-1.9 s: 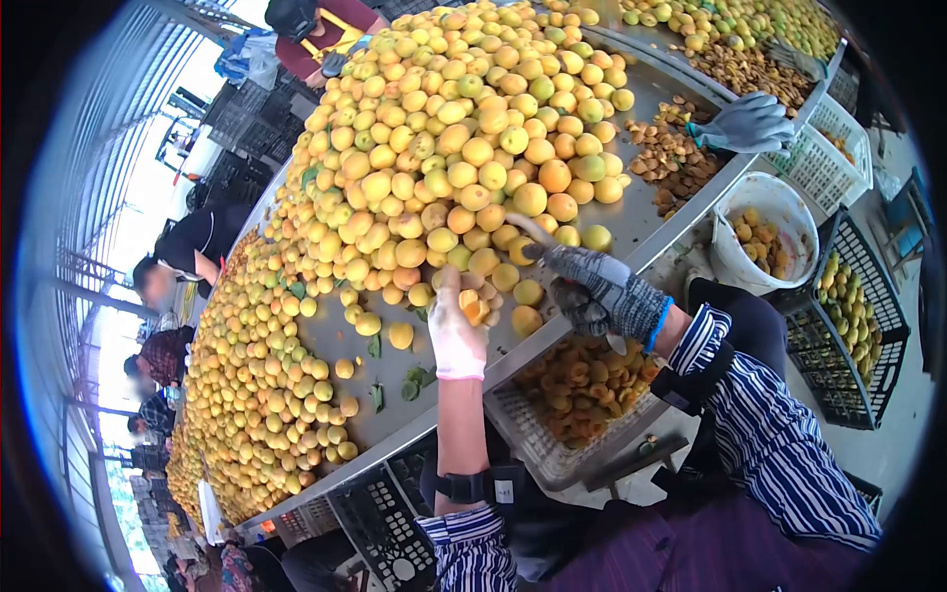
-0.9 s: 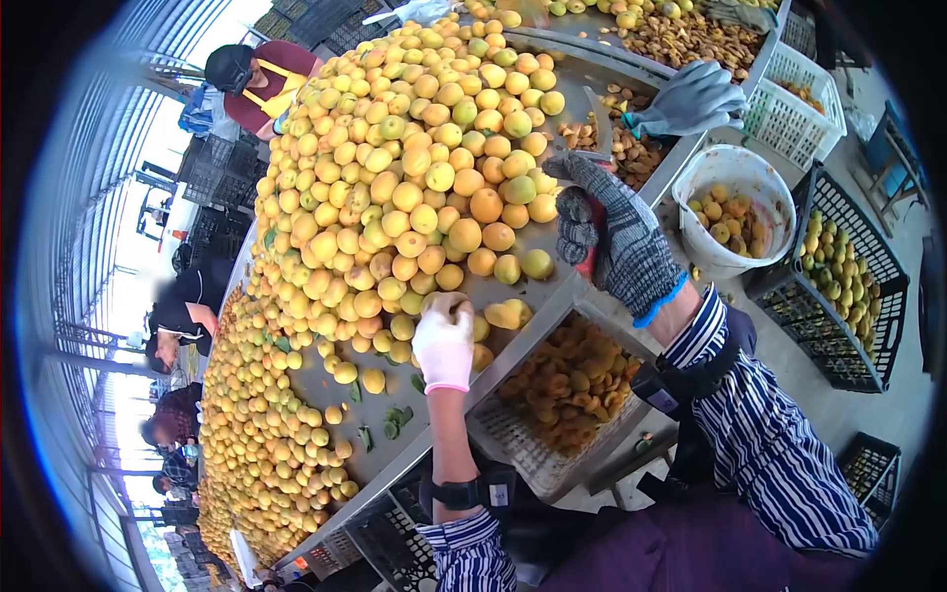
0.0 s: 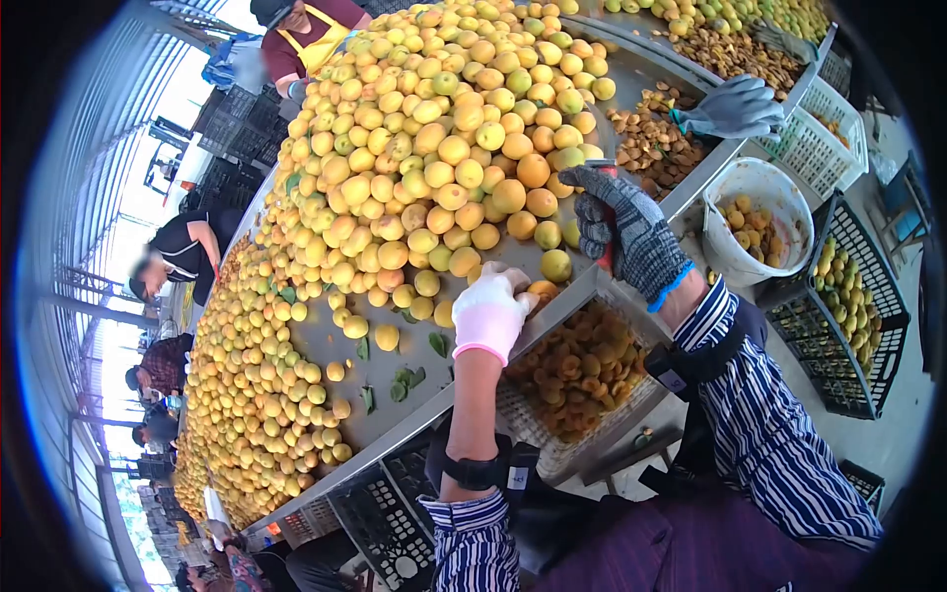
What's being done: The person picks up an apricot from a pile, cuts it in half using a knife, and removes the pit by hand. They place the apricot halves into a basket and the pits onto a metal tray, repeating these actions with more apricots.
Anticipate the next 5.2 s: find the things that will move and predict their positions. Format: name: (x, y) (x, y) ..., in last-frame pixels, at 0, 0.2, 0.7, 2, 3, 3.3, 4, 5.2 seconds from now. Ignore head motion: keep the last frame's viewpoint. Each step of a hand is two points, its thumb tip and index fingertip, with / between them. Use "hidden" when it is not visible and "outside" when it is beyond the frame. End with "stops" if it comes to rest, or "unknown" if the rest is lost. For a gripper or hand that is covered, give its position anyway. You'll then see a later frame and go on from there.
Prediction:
curved knife with red handle: (602, 170) (571, 188) (541, 229) (632, 157) (603, 182) (585, 174) (563, 225) (600, 199)
yellow-orange apricot: (539, 293) (531, 295) (538, 298) (547, 280) (591, 321) (591, 319) (551, 286) (523, 282)
left hand: (527, 302)/(522, 286) (522, 293)/(514, 284) (527, 307)/(534, 284) (525, 257)/(560, 245) (590, 298)/(604, 306) (605, 325)/(588, 277) (511, 242)/(559, 257) (459, 276)/(511, 272)
right hand: (585, 177)/(569, 182) (551, 201)/(551, 205) (530, 253)/(548, 236) (589, 161)/(566, 158) (560, 196)/(534, 201) (557, 184)/(540, 205) (546, 253)/(557, 229) (581, 210)/(589, 195)

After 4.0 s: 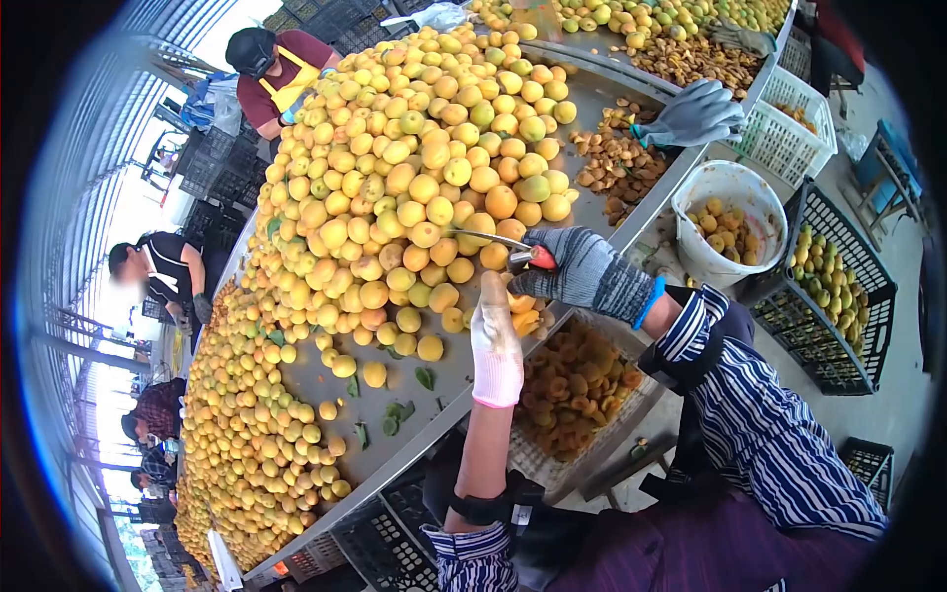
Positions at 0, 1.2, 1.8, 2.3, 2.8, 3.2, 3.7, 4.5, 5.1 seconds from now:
curved knife with red handle: (528, 255) (562, 225) (656, 118) (509, 258) (479, 293) (470, 305) (482, 323) (492, 328) (498, 328)
yellow-orange apricot: (522, 314) (488, 317) hidden hidden hidden hidden hidden hidden hidden
yellow apricot: (374, 374) (374, 374) (374, 374) (399, 356) (442, 325) (407, 324) (409, 318) (426, 313) (443, 311)
left hand: (479, 276)/(528, 286) (432, 313)/(482, 304) (448, 386)/(457, 376) (393, 360)/(366, 351) (457, 346)/(428, 305) (388, 331)/(409, 308) (406, 325)/(402, 300) (425, 315)/(422, 295) (434, 303)/(444, 310)
right hand: (514, 284)/(523, 259) (545, 239)/(551, 223) (615, 125)/(617, 123) (489, 279)/(494, 279) (454, 317)/(470, 324) (462, 318)/(468, 327) (481, 341)/(488, 337) (488, 347)/(502, 342) (495, 346)/(508, 341)

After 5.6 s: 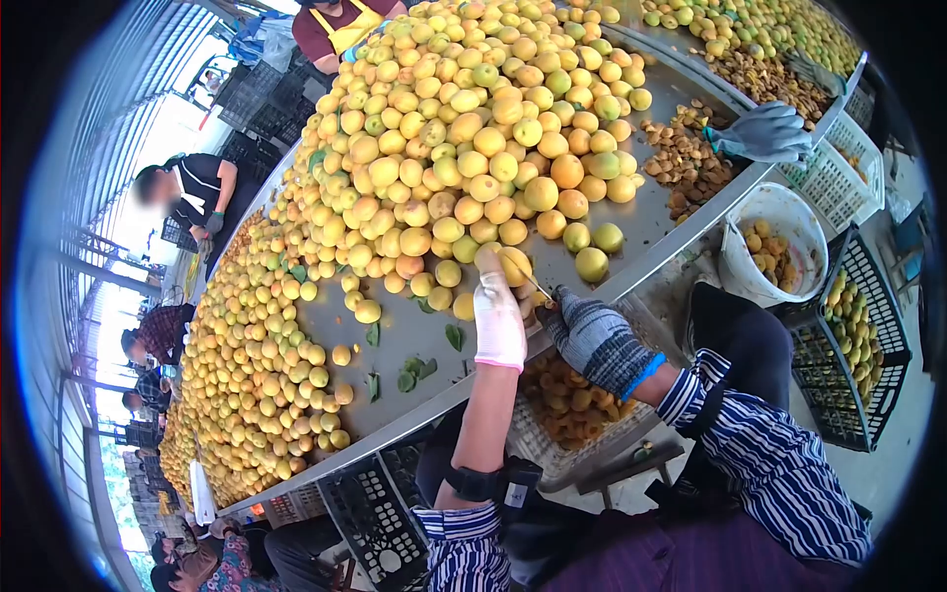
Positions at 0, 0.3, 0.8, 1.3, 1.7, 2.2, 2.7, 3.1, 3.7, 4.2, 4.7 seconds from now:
curved knife with red handle: (547, 299) (555, 292) (564, 282) (563, 286) (563, 281) (572, 275) (562, 285) (558, 292) (549, 306) (545, 290) (563, 287)
yellow apricot: (511, 268) (518, 262) (531, 254) (538, 256) (537, 256) (539, 252) (539, 269) (523, 278) (504, 298) (507, 275) (537, 269)
left hand: (483, 251)/(523, 269) (503, 248)/(494, 248) (513, 240)/(532, 262) (514, 248)/(539, 260) (514, 247)/(528, 264) (515, 247)/(528, 256) (550, 274)/(521, 252) (522, 288)/(533, 280) (518, 311)/(502, 287) (524, 268)/(504, 261) (544, 272)/(521, 253)
right hand: (547, 314)/(559, 306) (550, 307)/(563, 300) (558, 297)/(569, 294) (558, 299)/(569, 297) (557, 306)/(571, 298) (566, 291)/(573, 263) (561, 305)/(559, 253) (552, 310)/(542, 253) (550, 325)/(535, 277) (543, 311)/(536, 248) (561, 308)/(555, 250)

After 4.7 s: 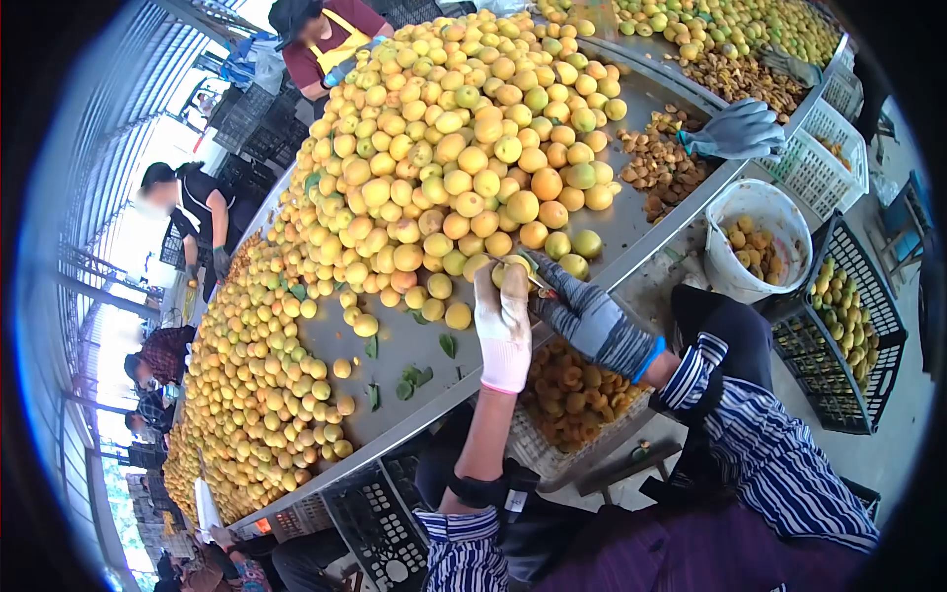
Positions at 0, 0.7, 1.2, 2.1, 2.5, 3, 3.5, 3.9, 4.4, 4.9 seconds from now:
curved knife with red handle: (542, 290) (551, 285) (575, 313) (658, 199) (605, 238) (609, 202) (584, 208) (637, 183) (569, 262) (579, 258)
yellow apricot: (512, 274) (520, 269) (473, 270) (606, 325) (607, 341) (608, 342) (604, 337) (587, 310) (536, 305) (539, 348)
left hand: (521, 277)/(502, 262) (523, 270)/(502, 254) (437, 259)/(479, 240) (573, 277)/(620, 305) (613, 328)/(598, 316) (616, 343)/(597, 307) (588, 318)/(589, 314) (563, 281)/(580, 290) (511, 280)/(537, 290) (518, 308)/(561, 339)
right hand: (540, 309)/(533, 257) (552, 301)/(537, 263) (586, 307)/(572, 318) (614, 195)/(583, 198) (569, 257)/(551, 255) (580, 214)/(563, 233) (551, 222)/(544, 241) (599, 185)/(585, 200) (551, 295)/(550, 271) (569, 287)/(565, 277)

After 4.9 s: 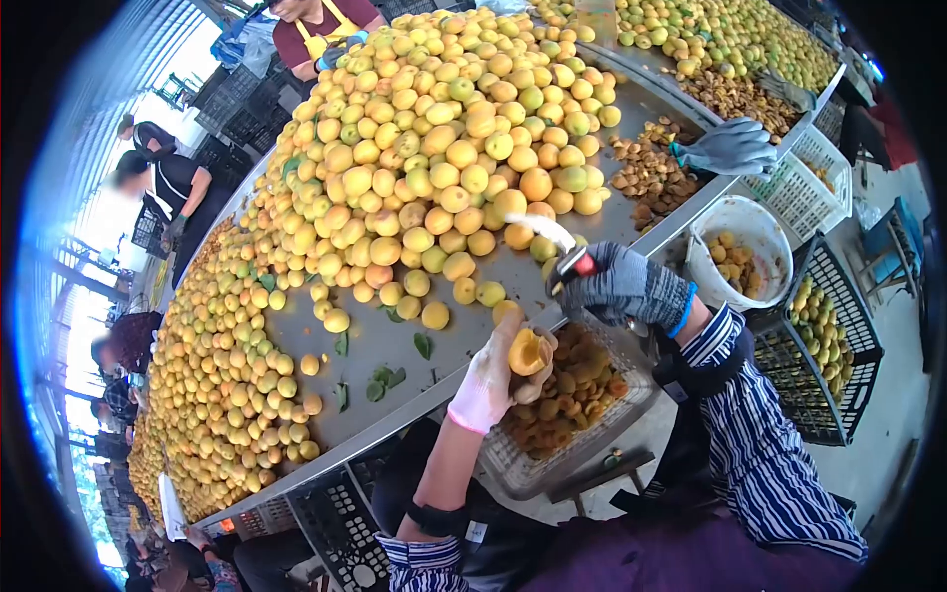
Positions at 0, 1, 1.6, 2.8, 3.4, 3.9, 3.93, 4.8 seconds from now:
curved knife with red handle: (574, 260) (681, 153) (610, 174) (539, 238) (535, 248) (532, 268) (532, 274) (536, 292)
red-blushed orange apricot: (377, 275) (377, 275) hidden (494, 269) (530, 307) (460, 268) (457, 266) (462, 260)
left hand: (507, 310)/(550, 344) (555, 387)/(535, 380) (395, 268)/(361, 274) (467, 263)/(504, 262) (555, 317)/(536, 290) (447, 269)/(460, 253) (447, 267)/(454, 251) (463, 267)/(445, 242)
right hand: (562, 289)/(557, 280) (686, 142)/(680, 148) (612, 152)/(592, 160) (521, 269)/(519, 258) (526, 276)/(534, 243) (532, 283)/(534, 278) (532, 289)/(534, 283) (534, 307)/(545, 301)

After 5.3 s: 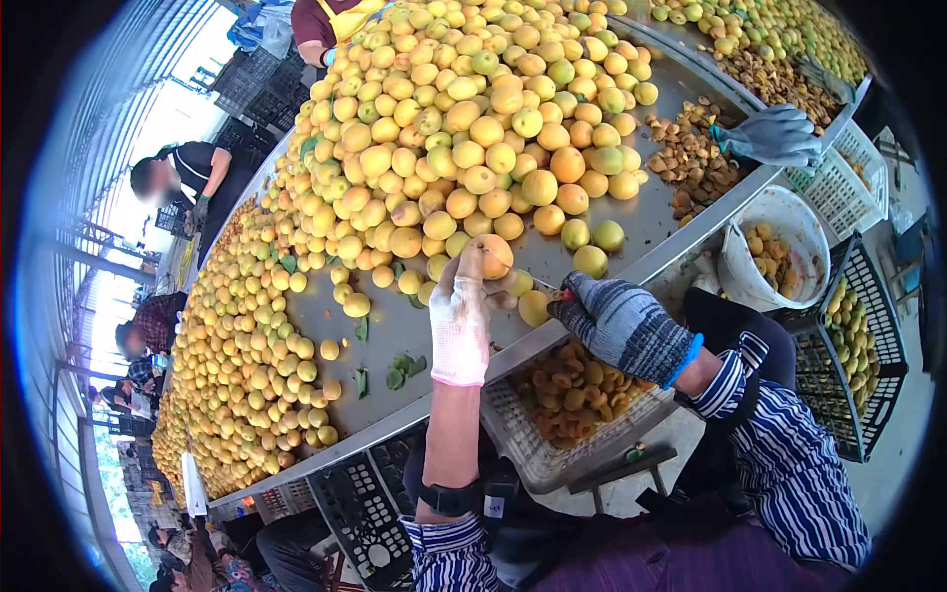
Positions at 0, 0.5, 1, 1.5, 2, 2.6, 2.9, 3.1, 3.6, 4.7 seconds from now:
curved knife with red handle: (559, 293) (568, 288) (565, 289) (555, 295) (551, 297) (552, 297) (558, 288) (553, 282) (550, 271) (702, 161)
red-blushed orange apricot: (491, 256) (491, 254) (500, 254) (503, 258) (513, 258) (515, 259) (533, 265) (526, 259) (528, 250) (566, 285)
left hand: (470, 251)/(485, 245) (472, 246)/(484, 241) (481, 246)/(494, 241) (468, 246)/(507, 248) (477, 239)/(520, 264) (487, 239)/(517, 264) (518, 256)/(524, 263) (528, 250)/(515, 246) (511, 253)/(524, 253) (568, 278)/(576, 262)
right hand: (560, 311)/(574, 300) (567, 309)/(575, 298) (564, 309)/(577, 302) (551, 309)/(566, 304) (548, 314)/(559, 306) (549, 311)/(562, 305) (554, 304)/(558, 266) (550, 304)/(554, 245) (557, 277)/(545, 277) (674, 185)/(641, 163)

